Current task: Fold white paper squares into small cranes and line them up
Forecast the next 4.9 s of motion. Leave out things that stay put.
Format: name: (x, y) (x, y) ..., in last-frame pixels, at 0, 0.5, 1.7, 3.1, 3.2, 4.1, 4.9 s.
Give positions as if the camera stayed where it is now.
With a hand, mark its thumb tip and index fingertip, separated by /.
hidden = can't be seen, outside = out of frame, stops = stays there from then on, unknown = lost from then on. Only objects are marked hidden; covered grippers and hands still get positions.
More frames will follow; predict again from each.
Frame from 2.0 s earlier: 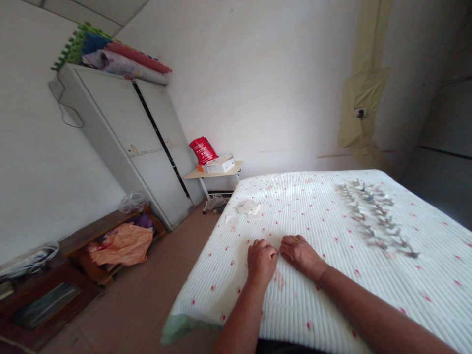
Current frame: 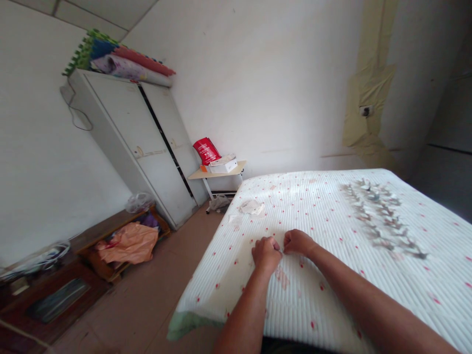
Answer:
left hand: (275, 253)/(277, 251) (275, 251)/(278, 251) (291, 258)/(286, 252) (278, 255)/(282, 256) (278, 255)/(282, 255) (276, 251)/(278, 254) (276, 251)/(278, 254)

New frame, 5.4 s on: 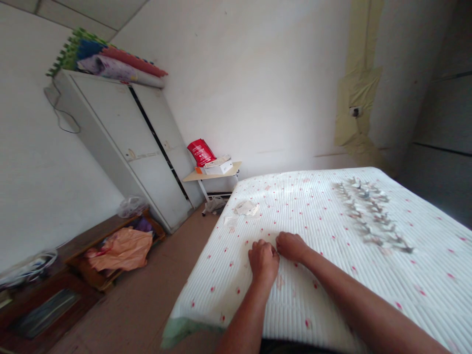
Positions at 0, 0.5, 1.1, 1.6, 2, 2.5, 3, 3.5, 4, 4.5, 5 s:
left hand: (272, 251)/(273, 254) (270, 253)/(272, 252) (270, 252)/(271, 251) (270, 251)/(272, 252) (270, 251)/(272, 252) (270, 252)/(272, 252) (268, 254)/(272, 253) (269, 254)/(272, 251) (270, 254)/(273, 250) (270, 256)/(274, 247) (270, 254)/(276, 244)

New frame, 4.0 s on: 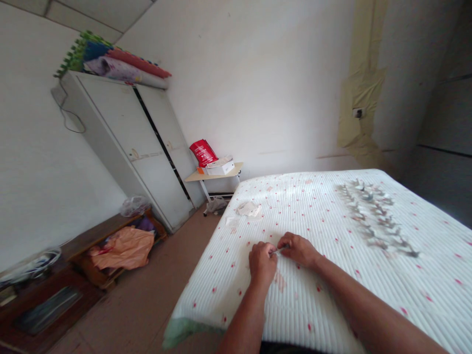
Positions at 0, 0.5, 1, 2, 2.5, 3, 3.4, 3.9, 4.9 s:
left hand: (272, 256)/(275, 252) (272, 257)/(276, 249) (272, 256)/(278, 246) (274, 257)/(278, 248) (274, 256)/(279, 248) (275, 256)/(277, 244) (275, 257)/(278, 243) (272, 255)/(272, 237) (271, 255)/(269, 232)

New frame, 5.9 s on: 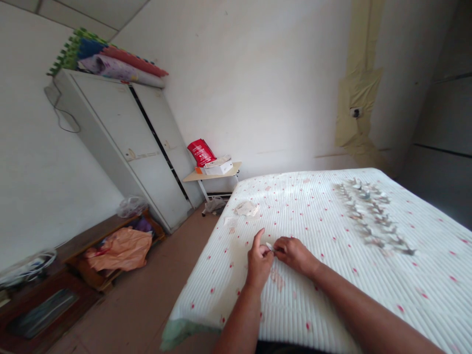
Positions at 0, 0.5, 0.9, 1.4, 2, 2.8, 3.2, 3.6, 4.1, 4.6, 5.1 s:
left hand: (271, 253)/(263, 230) (270, 254)/(266, 231) (269, 252)/(267, 233) (270, 249)/(271, 249) (269, 250)/(272, 252) (270, 250)/(274, 252) (270, 248)/(273, 248) (270, 247)/(271, 244) (271, 248)/(272, 246) (273, 250)/(273, 252) (274, 250)/(273, 253)
right hand: (278, 252)/(276, 256) (278, 252)/(278, 255) (278, 248)/(276, 252) stops

